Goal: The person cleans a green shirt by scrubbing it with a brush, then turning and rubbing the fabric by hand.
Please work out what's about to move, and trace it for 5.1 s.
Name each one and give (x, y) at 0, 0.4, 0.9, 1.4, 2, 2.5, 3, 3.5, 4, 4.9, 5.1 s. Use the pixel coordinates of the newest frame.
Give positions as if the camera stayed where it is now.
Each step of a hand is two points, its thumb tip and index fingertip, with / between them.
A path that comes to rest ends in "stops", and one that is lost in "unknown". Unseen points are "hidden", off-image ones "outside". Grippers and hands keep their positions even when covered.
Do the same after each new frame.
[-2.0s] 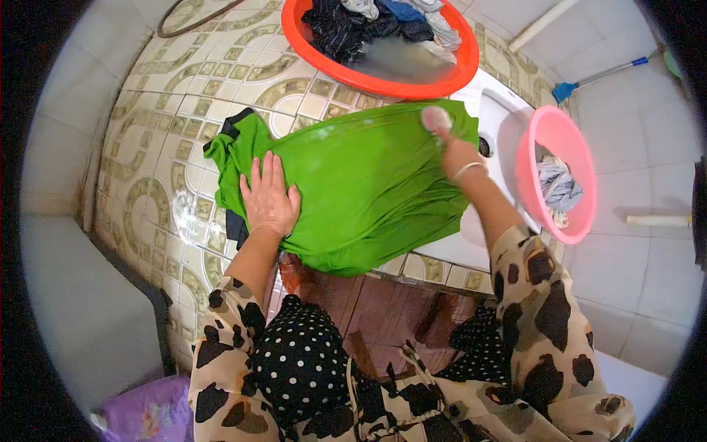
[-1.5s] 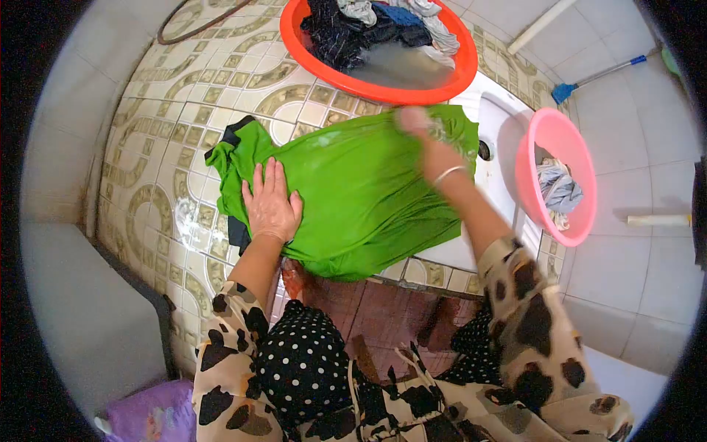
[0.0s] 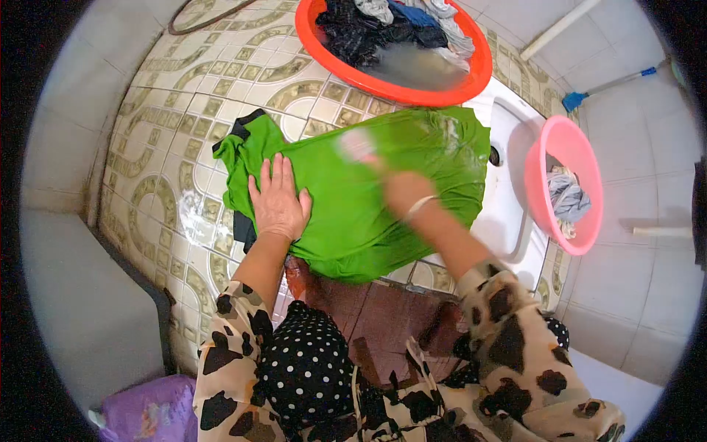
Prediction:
pink scrub brush: (371, 159) (342, 162) (384, 141) (415, 130) (443, 125) (436, 129) (406, 131) (364, 173) (321, 182) (308, 163) (445, 140)
right hand: (389, 186)/(373, 163) (377, 184)/(355, 160) (403, 164)/(388, 140) (425, 149)/(411, 128) (447, 145)/(437, 126) (442, 148)/(433, 130) (424, 160)/(405, 132) (391, 200)/(366, 172) (360, 196)/(343, 171) (331, 183)/(317, 162) (456, 159)/(442, 139)

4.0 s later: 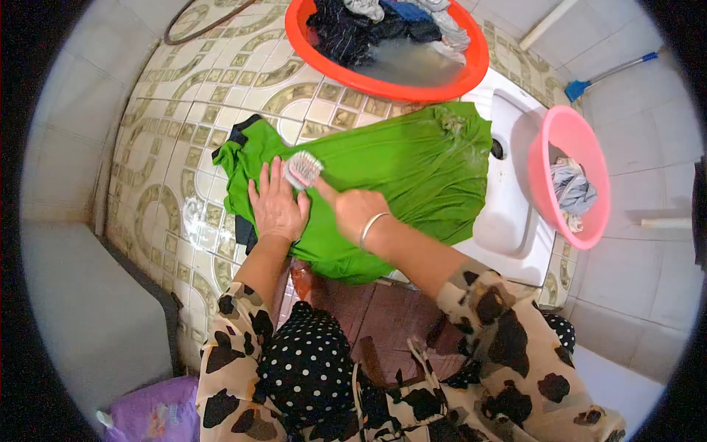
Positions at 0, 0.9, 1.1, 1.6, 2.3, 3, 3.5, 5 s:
green shirt with black collar: (356, 186) (355, 192) (355, 190) (372, 188) (353, 197) (350, 197) (346, 198) (363, 195)
pink scrub brush: (318, 183) (304, 166) (443, 136) (482, 189) (445, 148) (368, 158) (413, 123) (354, 225)
left hand: (301, 194)/(283, 164) (300, 193)/(263, 163) (298, 194)/(267, 163) (367, 133)/(365, 132) (298, 207)/(286, 212) (298, 217)/(289, 221) (298, 217)/(289, 220) (270, 188)/(271, 208)
right hand: (357, 197)/(340, 171) (328, 184)/(313, 164) (455, 155)/(440, 135) (481, 202)/(483, 185) (453, 169)/(440, 145) (393, 179)/(369, 154) (419, 152)/(399, 126) (388, 248)/(353, 223)

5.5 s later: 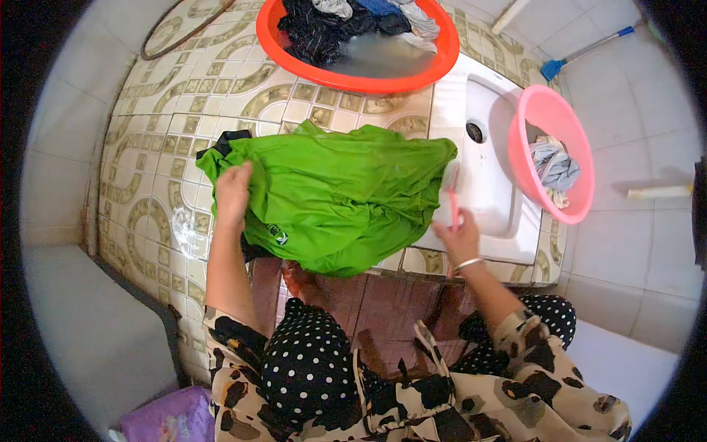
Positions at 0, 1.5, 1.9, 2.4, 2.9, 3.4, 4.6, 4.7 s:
green shirt with black collar: (329, 194) (399, 186) (418, 212) (356, 180) (353, 183) (354, 187) (365, 201) (364, 202)
pink scrub brush: (453, 203) (635, 142) (654, 142) (526, 135) (390, 168) (421, 154) (469, 122) (467, 142)
left hand: (247, 165)/(250, 173) (108, 137)/(130, 123) (81, 148)/(104, 127) (240, 181)/(252, 176) (255, 194)/(269, 188) (270, 210)/(287, 207) (293, 224)/(293, 227) (289, 207)/(286, 218)
right hand: (435, 224)/(455, 209) (616, 151)/(618, 139) (644, 140)/(643, 127) (516, 144)/(513, 143) (407, 186)/(388, 166) (432, 170)/(419, 154) (456, 142)/(470, 143) (456, 151)/(470, 149)

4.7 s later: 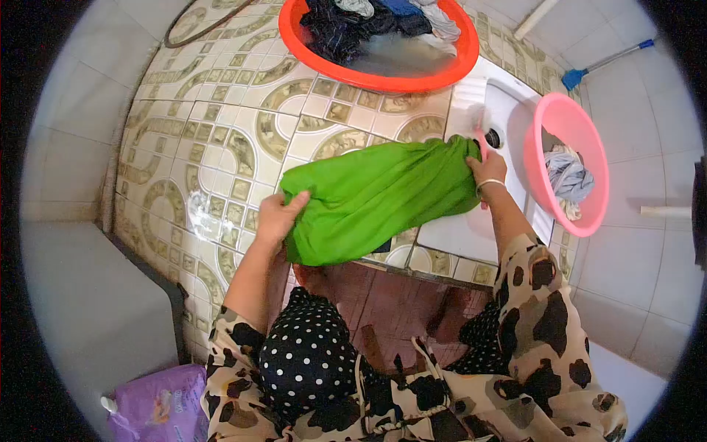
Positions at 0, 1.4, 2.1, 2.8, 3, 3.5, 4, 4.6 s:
green shirt with black collar: (376, 198) (372, 192) (361, 194) (335, 197) (331, 187) (336, 200) (362, 196) (371, 193)
pink scrub brush: (482, 146) (402, 155) (388, 125) (196, 214) (188, 223) (332, 153) (352, 149) (330, 175)
left hand: (302, 197)/(299, 208) (280, 164)/(254, 158) (270, 175)/(267, 178) stops
right hand: (471, 154)/(485, 153) (419, 175)/(401, 156) (401, 136)/(391, 129) (219, 211)/(203, 209) (203, 221)/(190, 220) (345, 170)/(333, 147) (375, 175)/(349, 147) (375, 187)/(354, 164)

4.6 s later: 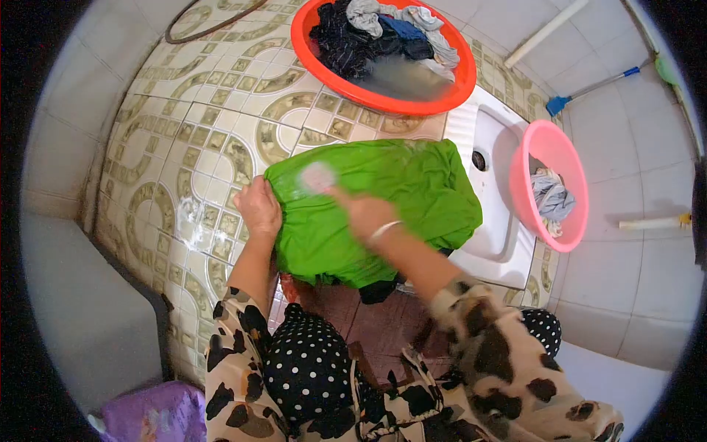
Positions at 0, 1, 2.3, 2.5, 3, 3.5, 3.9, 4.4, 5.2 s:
green shirt with black collar: (370, 210) (361, 219) (381, 202) (384, 221) (394, 213) (372, 206) (401, 208) (401, 207) (395, 207)
pink scrub brush: (333, 190) (431, 175) (453, 173) (441, 180) (379, 208) (445, 175) (379, 227) (419, 177) (399, 152)
left hand: (266, 184)/(265, 187) (268, 184)/(267, 193) (350, 165)/(351, 161) (342, 216)/(341, 214) (333, 219)/(330, 216) (320, 150)/(316, 143) (346, 222)/(345, 217) (343, 219)/(342, 217) (343, 221)/(339, 221)
right hand: (377, 204)/(356, 181) (419, 203)/(403, 179) (457, 183)/(451, 164) (450, 197)/(441, 174) (408, 225)/(385, 202) (452, 185)/(444, 166) (417, 233)/(391, 213) (440, 200)/(420, 176) (417, 170)/(403, 156)

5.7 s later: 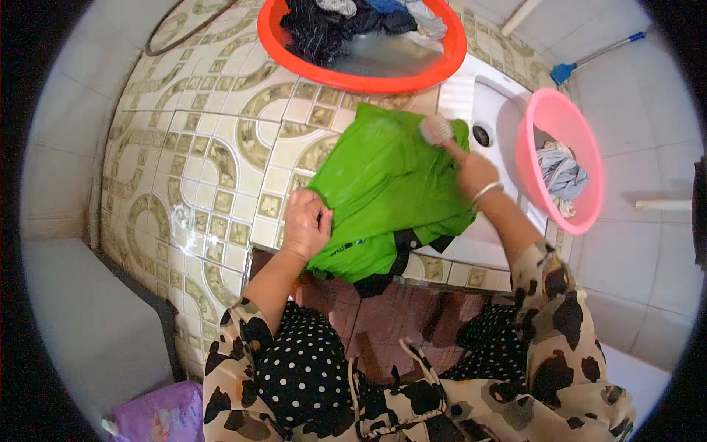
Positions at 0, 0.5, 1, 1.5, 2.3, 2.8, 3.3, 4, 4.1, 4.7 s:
green shirt with black collar: (387, 193) (389, 192) (383, 197) (376, 193) (384, 194) (384, 198) (385, 202) (386, 202) (386, 201) (365, 210)
pink scrub brush: (449, 145) (449, 148) (431, 166) (395, 131) (360, 158) (362, 155) (415, 111) (429, 152) (431, 148) (432, 140)
left hand: (325, 210)/(321, 211) (325, 207)/(323, 202) (326, 168)/(328, 172) (330, 201)/(330, 206) (334, 201)/(333, 209) (337, 203)/(336, 210) (334, 201)/(334, 208) (353, 168)/(344, 162) (355, 177)/(348, 168) (279, 211)/(282, 198)
right hand: (461, 165)/(446, 142) (459, 161)/(449, 138) (435, 180)/(428, 159) (419, 151)/(390, 129) (394, 173)/(362, 154) (382, 168)/(369, 159) (433, 126)/(413, 102) (439, 166)/(433, 146) (439, 163)/(434, 144) (447, 158)/(427, 133)

